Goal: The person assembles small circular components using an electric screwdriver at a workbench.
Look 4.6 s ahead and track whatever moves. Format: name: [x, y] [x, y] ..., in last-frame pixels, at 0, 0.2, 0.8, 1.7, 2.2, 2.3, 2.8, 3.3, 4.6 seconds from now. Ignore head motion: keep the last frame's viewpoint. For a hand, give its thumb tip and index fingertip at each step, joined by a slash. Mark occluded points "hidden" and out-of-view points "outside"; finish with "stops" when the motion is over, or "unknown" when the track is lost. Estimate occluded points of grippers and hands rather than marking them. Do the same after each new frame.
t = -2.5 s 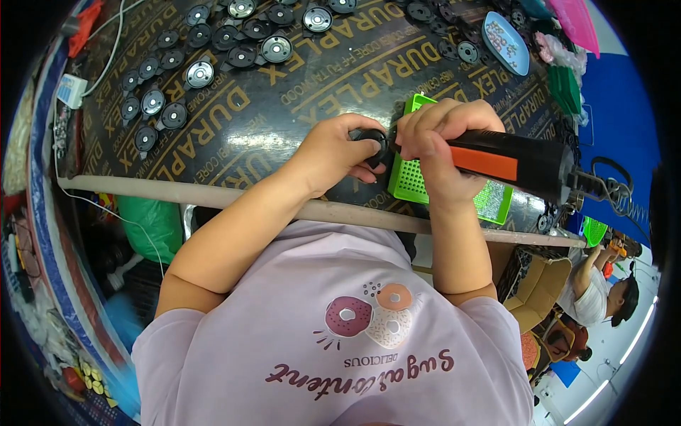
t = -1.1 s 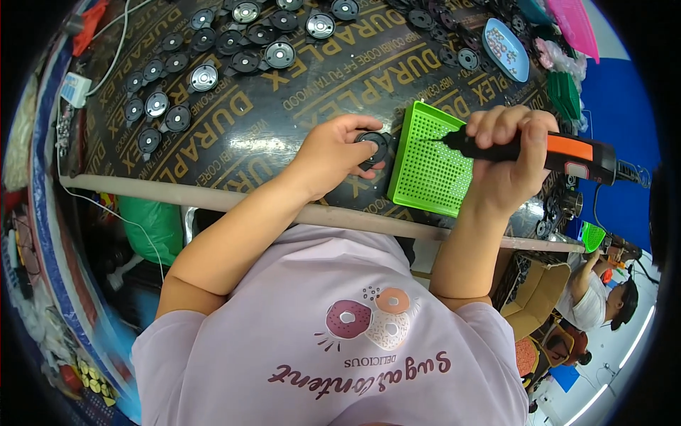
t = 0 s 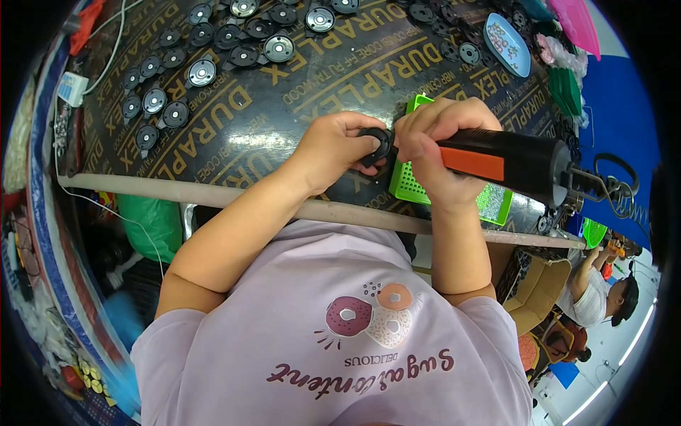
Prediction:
black and orange electric screwdriver: [495, 161] [523, 178] [539, 127] [558, 172] [559, 175] [554, 170] [499, 142] [485, 148] [533, 115]
black round plastic component: [345, 3] [345, 3] [345, 3] [344, 4] [390, 27] [378, 82] [360, 141] [359, 142] [366, 144]
left hand: [379, 142]/[384, 129] [373, 146]/[379, 132] [212, 254]/[218, 252] outside [385, 35]/[383, 20] [380, 88]/[383, 73] [366, 141]/[372, 128] [364, 141]/[370, 129] [362, 146]/[366, 125]
right hand: [408, 133]/[438, 130] [456, 170]/[483, 144] [503, 91]/[509, 101] [550, 141]/[554, 146] [551, 143]/[555, 146] [552, 141]/[552, 143] [418, 112]/[459, 109] [406, 114]/[431, 118] [490, 80]/[495, 90]

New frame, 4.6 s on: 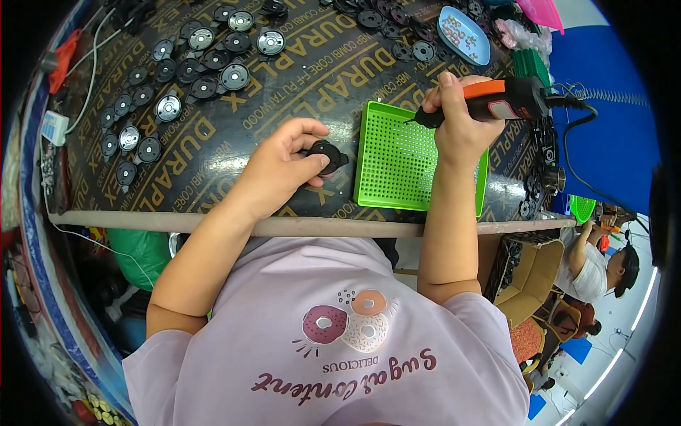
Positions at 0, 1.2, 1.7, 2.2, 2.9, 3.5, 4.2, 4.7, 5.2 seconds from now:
black and orange electric screwdriver: [490, 102] [440, 129] [442, 143] [446, 152] [482, 110] [483, 111] [442, 140] [441, 147] [491, 119]
black round plastic component: [326, 158] [329, 161] [329, 161] [330, 161] [319, 161] [326, 161] [330, 161] [330, 161] [278, 212]
left hand: [323, 159]/[326, 138] [337, 159]/[345, 147] [337, 159]/[345, 147] [337, 159]/[345, 148] [323, 167]/[329, 143] [335, 159]/[334, 140] [338, 155]/[345, 146] [338, 156]/[345, 146] [281, 217]/[294, 212]
right hand: [440, 75]/[447, 84] [372, 117]/[401, 111] [362, 128]/[397, 119] [363, 143]/[393, 134] [430, 83]/[441, 92] [436, 85]/[450, 95] [363, 130]/[400, 117] [363, 139]/[391, 135] [450, 92]/[470, 96]

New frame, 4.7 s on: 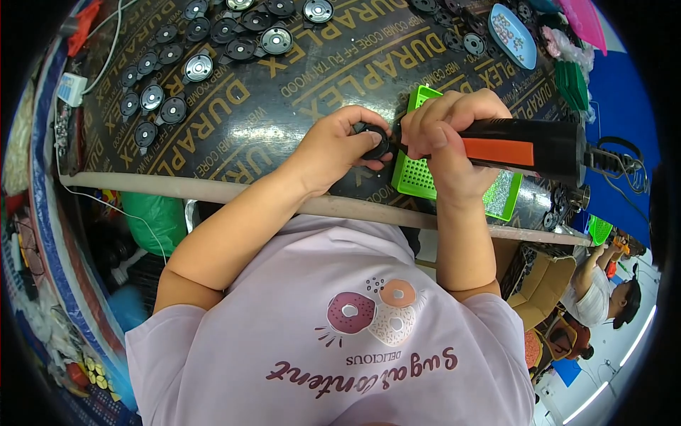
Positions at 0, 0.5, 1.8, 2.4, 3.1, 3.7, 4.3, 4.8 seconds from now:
black and orange electric screwdriver: [500, 148] [543, 128] [548, 138] [554, 157] [501, 138] [499, 144] [505, 170] [543, 120]
black round plastic component: [372, 141] [313, 189] hidden hidden hidden hidden hidden hidden
black round plastic component: [276, 40] [276, 40] [276, 40] [320, 85] [368, 140] [367, 141] [367, 144] [371, 138]
left hand: [379, 137]/[388, 128] [315, 194]/[330, 190] [260, 38]/[251, 31] [306, 59]/[304, 39] [376, 140]/[379, 120] [374, 139]/[378, 123] [372, 141]/[379, 121] [369, 145]/[367, 124]
right hand: [422, 124]/[451, 125] [507, 92]/[526, 101] [527, 105]/[535, 109] [563, 135]/[551, 130] [429, 108]/[467, 102] [409, 118]/[448, 110] [416, 165]/[454, 134] [506, 85]/[516, 96]

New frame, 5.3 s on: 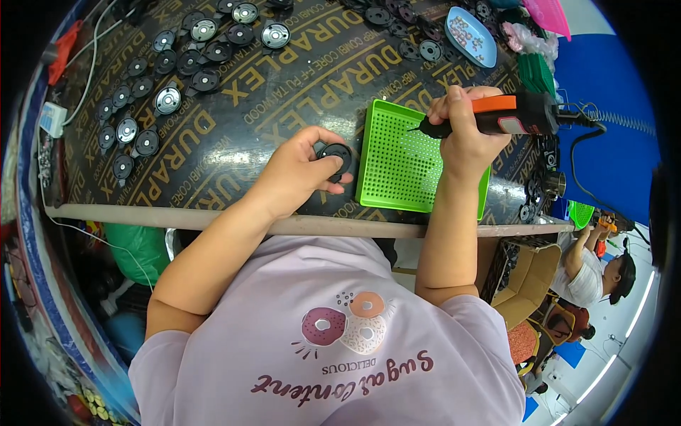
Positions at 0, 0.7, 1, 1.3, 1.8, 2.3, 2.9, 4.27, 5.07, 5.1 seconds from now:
black and orange electric screwdriver: [495, 115] [468, 134] [455, 136] [454, 151] [516, 132] [499, 115] [511, 144] [502, 159] [501, 108] [500, 107]
left hand: [339, 162]/[342, 143] [343, 157]/[348, 141] [344, 158]/[348, 142] [343, 158]/[347, 143] [339, 166]/[345, 146] [334, 165]/[340, 141] [340, 157]/[346, 144] [336, 165]/[338, 148] [201, 256]/[201, 254] [202, 256]/[202, 255]
right hand: [451, 87]/[460, 98] [411, 112]/[439, 105] [392, 116]/[422, 112] [382, 126]/[405, 129] [481, 103]/[500, 106] [460, 86]/[467, 95] [495, 112]/[500, 117] [499, 176]/[471, 137] [455, 80]/[460, 89] [456, 80]/[462, 90]

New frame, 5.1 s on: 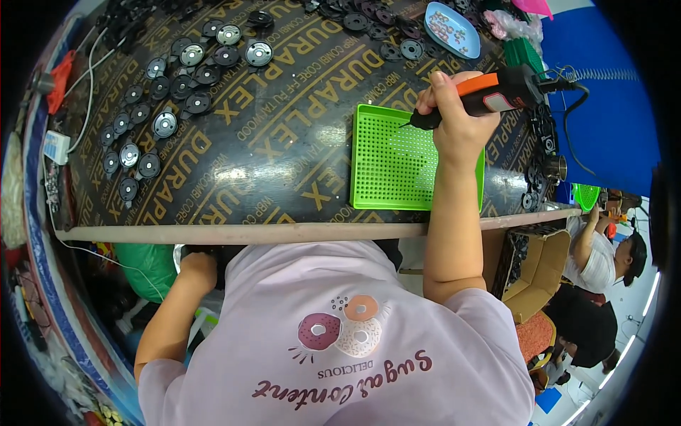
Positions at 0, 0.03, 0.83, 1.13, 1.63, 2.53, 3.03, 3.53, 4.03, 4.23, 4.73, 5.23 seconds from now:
black and orange electric screwdriver: [481, 96] [481, 95] [510, 139] [501, 149] [463, 147] [370, 103] [373, 82] [411, 80] [411, 73] [388, 73] [367, 70] [364, 74]
black round plastic component: [257, 53] [257, 53] [261, 57] [302, 110] [312, 161] [277, 148] [256, 138] [295, 110] [288, 118] [283, 115] [275, 107] [277, 112]
left hand: [210, 271]/[211, 270] [211, 271]/[212, 270] [261, 55]/[261, 39] [302, 114]/[298, 100] [322, 159]/[326, 142] [252, 115]/[278, 123] [250, 135]/[259, 115] [277, 101]/[292, 82] [254, 63]/[299, 92] [239, 43]/[300, 83] [225, 47]/[283, 85] [241, 61]/[288, 82]
right hand: [431, 75]/[438, 83] [432, 75]/[441, 84] [502, 113]/[499, 115] [503, 128]/[494, 125] [408, 132]/[438, 116] [295, 172]/[300, 93] [330, 111]/[332, 46] [417, 69]/[381, 17] [430, 55]/[383, 3] [329, 116]/[332, 34] [288, 142]/[296, 57] [288, 144]/[296, 64]

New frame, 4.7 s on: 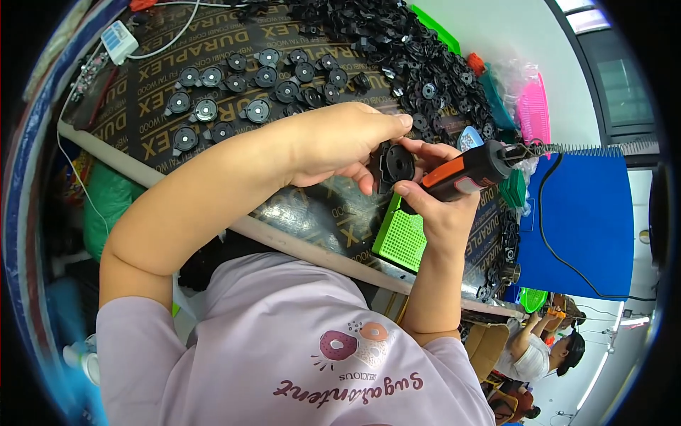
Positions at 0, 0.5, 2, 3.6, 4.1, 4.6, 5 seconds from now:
black and orange electric screwdriver: [460, 176] [456, 176] [459, 219] [478, 216] [485, 227] [459, 220] [460, 227]
black round plastic component: [396, 164] [393, 167] [359, 214] stops
left hand: [414, 119]/[413, 157] [414, 133]/[414, 156] [366, 216]/[368, 203] [364, 213]/[367, 203] [367, 212]/[369, 205] stops
right hand: [396, 189]/[425, 145] [392, 190]/[421, 149] [413, 196]/[436, 197] [451, 196]/[462, 201] [480, 210]/[484, 212] [420, 196]/[441, 200] [415, 202]/[432, 204]

